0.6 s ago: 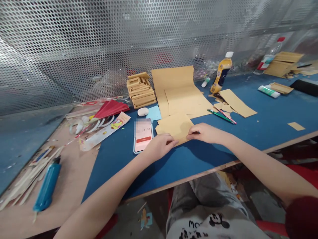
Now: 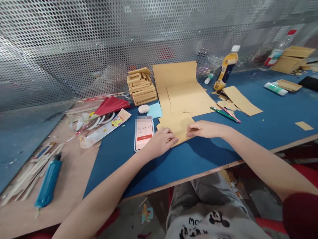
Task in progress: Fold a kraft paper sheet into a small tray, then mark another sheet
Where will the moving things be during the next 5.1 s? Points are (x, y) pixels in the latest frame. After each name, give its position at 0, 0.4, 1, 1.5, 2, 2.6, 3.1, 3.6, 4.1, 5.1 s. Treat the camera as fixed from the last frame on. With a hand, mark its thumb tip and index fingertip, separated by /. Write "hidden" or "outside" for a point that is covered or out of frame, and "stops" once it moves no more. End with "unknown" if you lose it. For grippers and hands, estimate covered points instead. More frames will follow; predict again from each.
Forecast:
clear plastic triangle ruler: hidden hidden hidden hidden hidden hidden (220, 133) (193, 145) (195, 141) (187, 152)
left hand: (178, 139)/(175, 144) (179, 141)/(175, 144) (179, 141)/(175, 143) (177, 143)/(188, 141) (177, 143)/(187, 141) (178, 143)/(187, 141) (178, 143)/(188, 141) (179, 141)/(183, 129) (179, 141)/(184, 132) (176, 142)/(179, 131)
right hand: (187, 135)/(194, 137) (187, 138)/(191, 139) (191, 135)/(191, 138) (190, 135)/(196, 135) (191, 136)/(196, 134) (194, 133)/(191, 126) (213, 130)/(220, 128) (187, 143)/(190, 140) (190, 138)/(195, 137) (180, 145)/(184, 143)

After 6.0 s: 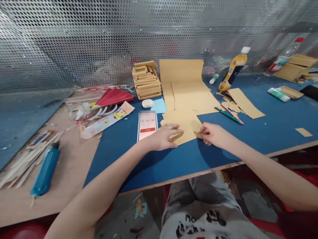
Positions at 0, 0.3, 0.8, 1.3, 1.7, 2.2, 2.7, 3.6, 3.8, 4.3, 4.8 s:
kraft paper sheet with notched corners: (181, 127) (182, 127) (182, 125) (178, 122) (183, 120) (184, 120) (184, 119) (185, 118) (185, 119) (183, 119) (181, 123)
clear plastic triangle ruler: (203, 139) (218, 133) (220, 127) stops
left hand: (177, 146)/(183, 132) (178, 145)/(182, 133) (186, 141)/(185, 135) (185, 142)/(185, 135) (184, 143)/(185, 134) (184, 143)/(185, 136) (184, 143)/(184, 138) (184, 143)/(184, 139) (184, 143)/(184, 138) (185, 143)/(184, 139) (187, 142)/(184, 136)
right hand: (197, 135)/(202, 135) (213, 127)/(217, 126) (208, 124)/(207, 121) (182, 126)/(176, 126) (164, 132)/(154, 129) (160, 128)/(151, 121) (155, 127)/(144, 120) unknown

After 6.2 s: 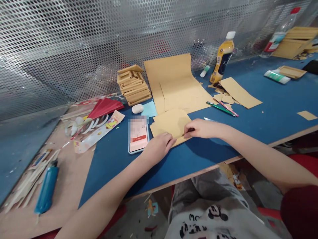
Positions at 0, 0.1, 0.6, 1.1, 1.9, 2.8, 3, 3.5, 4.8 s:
clear plastic triangle ruler: (210, 120) (210, 120) (210, 120) (210, 120) (210, 120) (210, 120) (213, 126) (191, 146) (202, 135)
left hand: (175, 139)/(171, 144) (175, 139)/(171, 144) (177, 142)/(172, 145) (177, 143)/(174, 141) (174, 144)/(185, 140) (174, 144)/(185, 141) (174, 143)/(185, 139) (175, 141)/(172, 142) (173, 145)/(169, 145)
right hand: (185, 137)/(187, 138) (185, 137)/(187, 137) (187, 137)/(187, 138) (187, 137)/(188, 138) (190, 136)/(193, 135) (209, 120)/(213, 117) (212, 129)/(220, 125) (186, 145)/(185, 139) (198, 132)/(207, 137)

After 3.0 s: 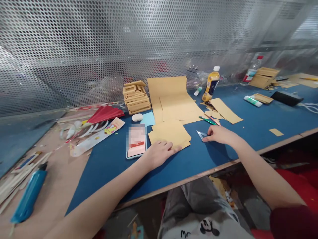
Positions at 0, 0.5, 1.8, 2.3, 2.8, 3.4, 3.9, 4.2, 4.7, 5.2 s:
clear plastic triangle ruler: (204, 137) (184, 151) (193, 143) (174, 159) (177, 155) (172, 166) (179, 163) (192, 157) (210, 143) hidden
left hand: (169, 150)/(180, 147) (171, 149)/(168, 149) (169, 151)/(165, 152) (169, 151)/(165, 152) (166, 153)/(164, 153) (165, 153)/(163, 153) (165, 153)/(163, 153) (165, 153)/(163, 154) (169, 155)/(167, 152) (169, 155)/(169, 149)
right hand: (203, 139)/(210, 136) (181, 151)/(180, 147) (191, 141)/(199, 146) (170, 153)/(181, 161) (173, 149)/(185, 157) (168, 161)/(179, 168) (175, 156)/(187, 164) (187, 150)/(199, 157) (205, 137)/(213, 140) (176, 147)/(176, 146)

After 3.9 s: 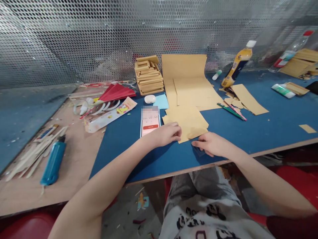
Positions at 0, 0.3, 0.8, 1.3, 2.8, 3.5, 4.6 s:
clear plastic triangle ruler: (200, 150) (213, 145) (230, 133) hidden (232, 131) stops
left hand: (180, 138)/(178, 139) (181, 138)/(179, 139) (185, 141)/(183, 138) (185, 141)/(184, 135) (192, 139)/(187, 143) (187, 139)/(182, 144) (184, 142)/(197, 140)
right hand: (192, 142)/(204, 151) (205, 138)/(216, 146) (225, 127)/(232, 131) (194, 134)/(193, 132) (197, 138)/(196, 139) (196, 137)/(198, 139) (201, 133)/(203, 135)

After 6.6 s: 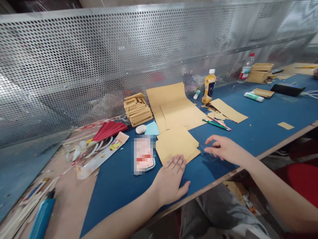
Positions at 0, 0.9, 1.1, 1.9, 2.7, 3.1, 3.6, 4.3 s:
kraft paper sheet with notched corners: (177, 145) (177, 146) (177, 146) (177, 146) (176, 146) (176, 146) (177, 145) (200, 135)
clear plastic triangle ruler: (212, 153) (209, 156) (209, 156) (183, 177) (193, 165) (214, 148) (214, 140) (214, 140)
left hand: (190, 182)/(187, 161) (189, 182)/(184, 162) (189, 181)/(180, 162) (189, 188)/(171, 166) (194, 198)/(175, 170) (186, 177)/(177, 167) (183, 165)/(180, 166) (185, 128)/(181, 129)
right hand: (205, 148)/(207, 147) (201, 150)/(208, 151) (202, 149)/(208, 151) (178, 168)/(183, 169) (186, 159)/(193, 161) (209, 142)/(214, 144) (198, 154)/(195, 150) (208, 126)/(205, 124)

